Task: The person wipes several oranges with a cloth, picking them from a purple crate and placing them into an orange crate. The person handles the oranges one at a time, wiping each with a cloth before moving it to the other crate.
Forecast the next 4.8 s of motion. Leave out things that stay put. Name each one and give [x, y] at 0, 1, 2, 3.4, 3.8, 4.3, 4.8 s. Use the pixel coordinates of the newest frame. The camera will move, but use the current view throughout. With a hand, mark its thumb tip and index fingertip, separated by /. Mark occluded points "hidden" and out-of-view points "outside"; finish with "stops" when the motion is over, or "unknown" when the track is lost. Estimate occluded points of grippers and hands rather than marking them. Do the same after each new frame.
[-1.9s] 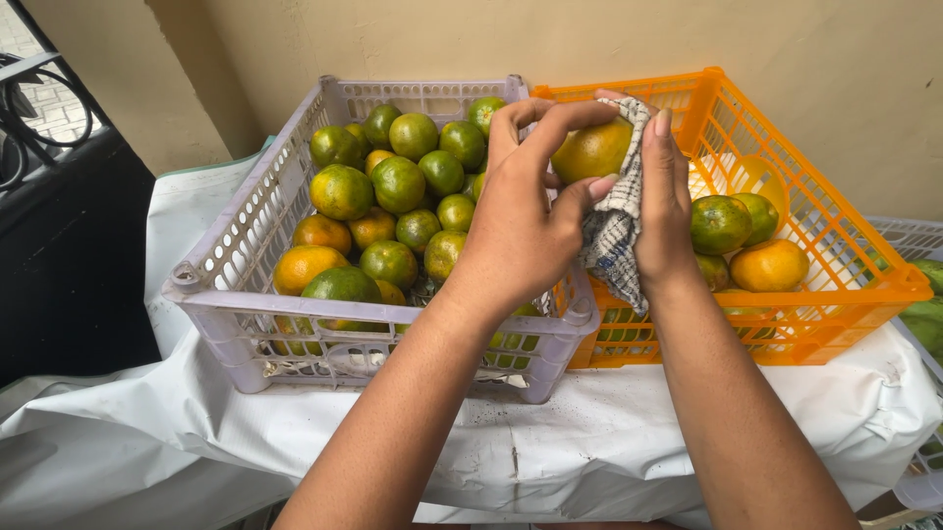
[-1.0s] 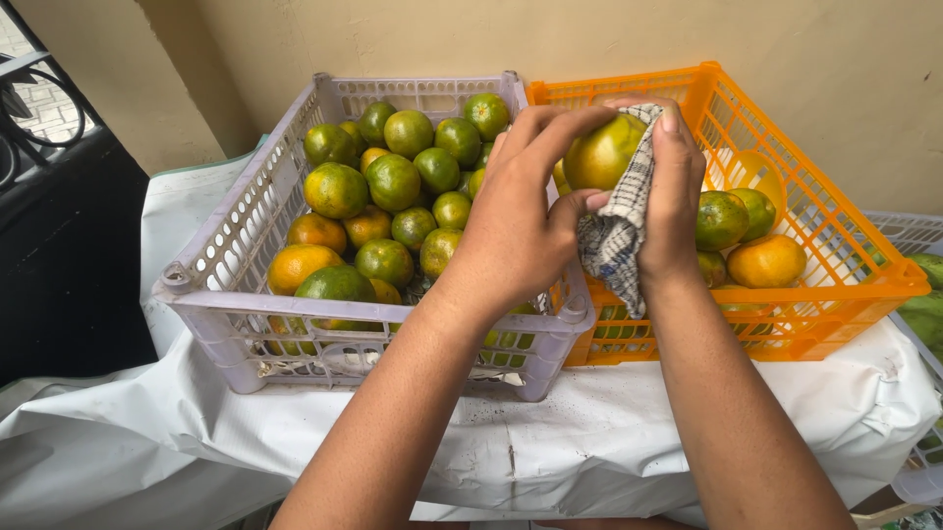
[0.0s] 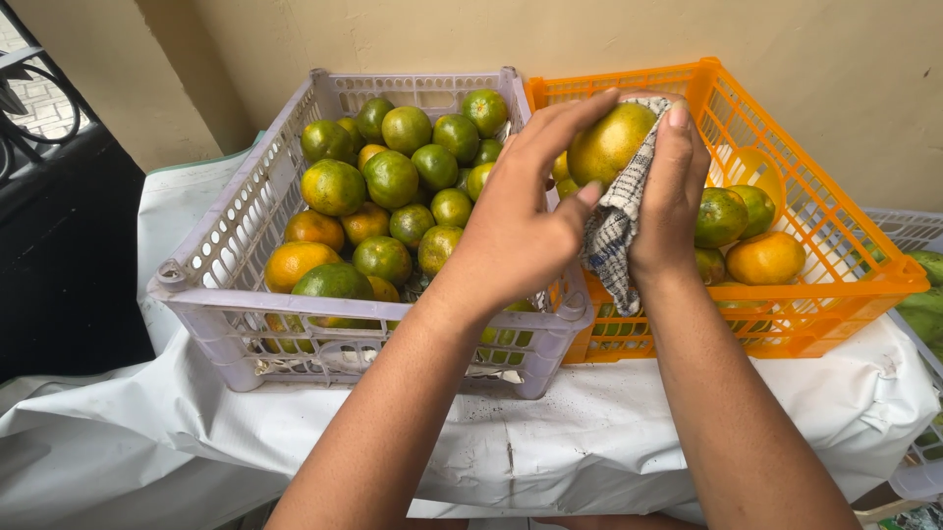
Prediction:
yellow-green orange: [611, 144] [606, 142] [606, 142] [581, 118] [594, 143] [598, 137] [537, 118]
checkered cloth: [619, 218] [600, 224] [602, 224] [586, 207] [618, 215] [619, 200] [572, 202]
left hand: [588, 201]/[616, 97] [563, 120]/[559, 129] [590, 130]/[564, 121] [566, 121]/[567, 91] [595, 171]/[617, 110] [597, 147]/[579, 121] [551, 103]/[515, 126]
right hand: [678, 112]/[620, 111] [666, 112]/[622, 102] [672, 117]/[621, 102] [620, 143]/[612, 73] [654, 123]/[630, 120] [678, 113]/[641, 78] [639, 162]/[581, 76]

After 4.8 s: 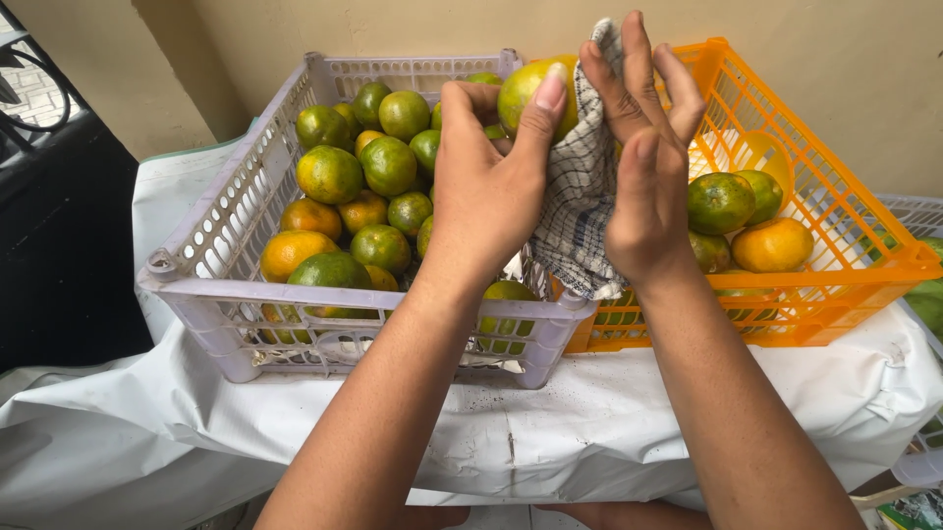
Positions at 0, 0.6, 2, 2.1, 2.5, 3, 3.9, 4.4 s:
yellow-green orange: [539, 100] [535, 102] [551, 102] [546, 102] [582, 120] [564, 93] [553, 93] [533, 99]
checkered cloth: [576, 188] [560, 207] [567, 201] [563, 202] [589, 200] [571, 195] [566, 194] [553, 199]
left hand: [555, 83]/[516, 109] [553, 80]/[506, 111] [500, 85]/[518, 84] [500, 81]/[533, 76] [564, 131]/[588, 66] [518, 84]/[549, 64] [520, 90]/[531, 49] [484, 77]/[526, 79]
right hand: [646, 145]/[586, 55] [574, 145]/[571, 83] [565, 150]/[605, 49] [554, 154]/[602, 55] [634, 105]/[581, 119] [577, 144]/[613, 55] [597, 124]/[607, 50] [572, 137]/[576, 71]

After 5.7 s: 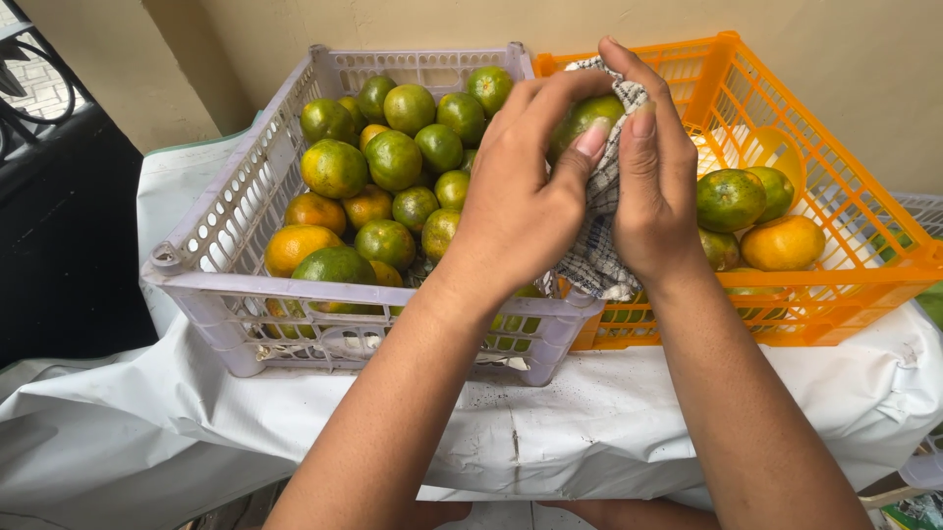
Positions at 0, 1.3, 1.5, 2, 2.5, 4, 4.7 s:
yellow-green orange: [588, 128] [604, 113] [604, 111] [569, 110] [536, 88] [643, 124] [653, 165]
checkered cloth: [601, 199] [592, 189] [599, 193] [601, 186] [652, 112] [610, 224] [609, 229]
left hand: [598, 135]/[610, 84] [573, 82]/[556, 100] [609, 104]/[571, 112] [560, 89]/[529, 92] [522, 65]/[496, 80] [579, 175]/[576, 193] [587, 209]/[572, 190]
right hand: [641, 117]/[611, 55] [651, 119]/[616, 76] [683, 97]/[624, 70] [654, 81]/[632, 106] [642, 93]/[666, 101] [637, 111]/[648, 108] [635, 131]/[628, 117]

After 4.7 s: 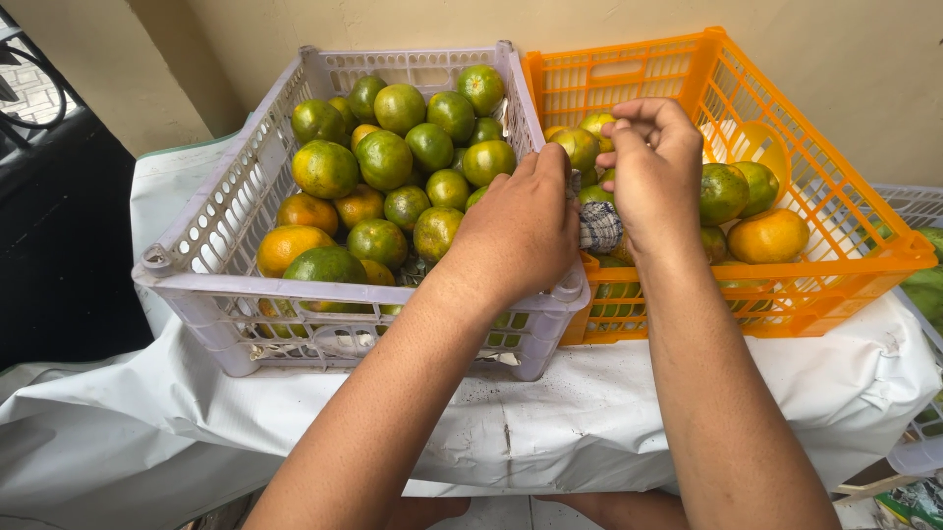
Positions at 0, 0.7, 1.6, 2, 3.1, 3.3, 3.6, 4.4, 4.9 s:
yellow-green orange: [639, 160] [648, 199] stops
checkered cloth: [597, 224] [575, 222] [584, 207] stops
green orange: hidden hidden [451, 274] [451, 274] [449, 273] [445, 271] [445, 268] [483, 130] [477, 144]
left hand: [574, 205]/[560, 185] [543, 199]/[545, 174] [404, 208]/[394, 221] [406, 274]/[394, 259] [428, 282]/[430, 251] [410, 315]/[409, 294] [413, 311]/[408, 288] [469, 194]/[447, 170] [503, 198]/[473, 110]
right hand: [621, 126]/[614, 113] [563, 141]/[553, 151] [439, 212]/[429, 178] [453, 283]/[440, 218] [454, 267]/[434, 232] [459, 290]/[443, 242] [465, 298]/[446, 237] [465, 141]/[505, 101] [473, 101]/[504, 114]

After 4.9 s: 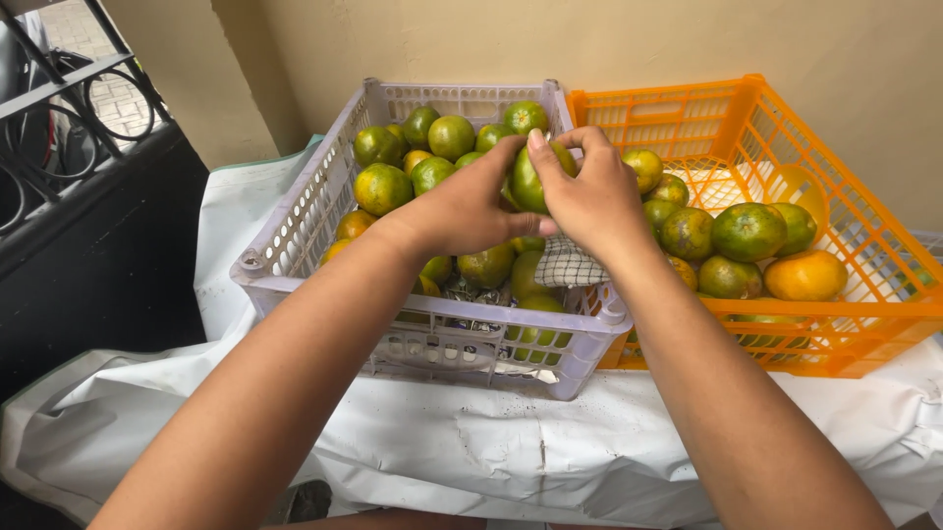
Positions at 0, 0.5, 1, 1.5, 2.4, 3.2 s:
checkered cloth: [572, 261] [580, 249] [658, 192] [661, 199] [679, 204] [665, 184]
green orange: [539, 175] [523, 161] [577, 133] [615, 173] [646, 173] [635, 181]
left hand: [556, 224]/[531, 143] [546, 177]/[523, 126] [616, 136]/[589, 110] [635, 157]/[611, 138] [661, 239]/[657, 126] [664, 204]/[648, 121]
right hand: [534, 136]/[557, 147] [582, 244]/[585, 224] [693, 116]/[693, 147] [671, 153]/[668, 131] [711, 135]/[654, 123] [713, 170]/[642, 116]

